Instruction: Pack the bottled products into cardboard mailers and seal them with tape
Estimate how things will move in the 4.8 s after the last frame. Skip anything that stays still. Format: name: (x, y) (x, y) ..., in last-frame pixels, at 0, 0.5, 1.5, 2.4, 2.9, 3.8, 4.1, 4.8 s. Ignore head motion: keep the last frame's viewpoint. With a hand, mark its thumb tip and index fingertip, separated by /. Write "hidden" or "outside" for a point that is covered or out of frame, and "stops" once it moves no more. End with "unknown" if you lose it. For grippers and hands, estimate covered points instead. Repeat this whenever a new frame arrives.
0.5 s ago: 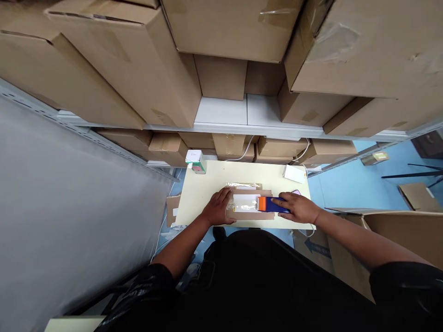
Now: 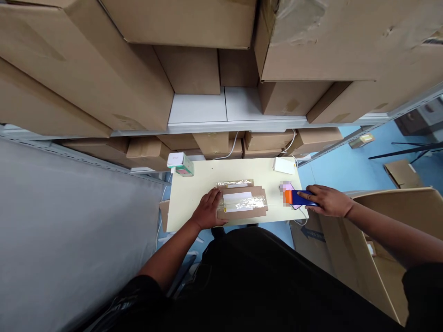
blue and orange tape dispenser: (298, 197) (277, 196) (268, 206) (267, 175) stops
left hand: (225, 222)/(222, 191) (225, 221)/(222, 191) (226, 222)/(222, 191) (225, 224)/(222, 191) (214, 193)/(221, 200) (211, 198)/(210, 193) (204, 196)/(208, 194) (210, 200)/(209, 199)
right hand: (307, 206)/(297, 194) (283, 203)/(275, 195) (270, 211)/(268, 207) (270, 177)/(274, 176) (260, 188)/(258, 198) (259, 192)/(259, 190) (262, 197)/(262, 194) (274, 197)/(267, 196)

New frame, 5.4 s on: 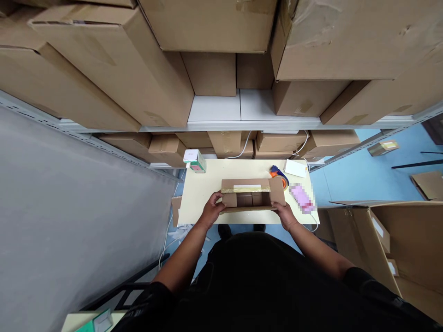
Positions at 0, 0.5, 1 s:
left hand: (226, 204)/(224, 197) (227, 209)/(228, 192) (231, 203)/(226, 179)

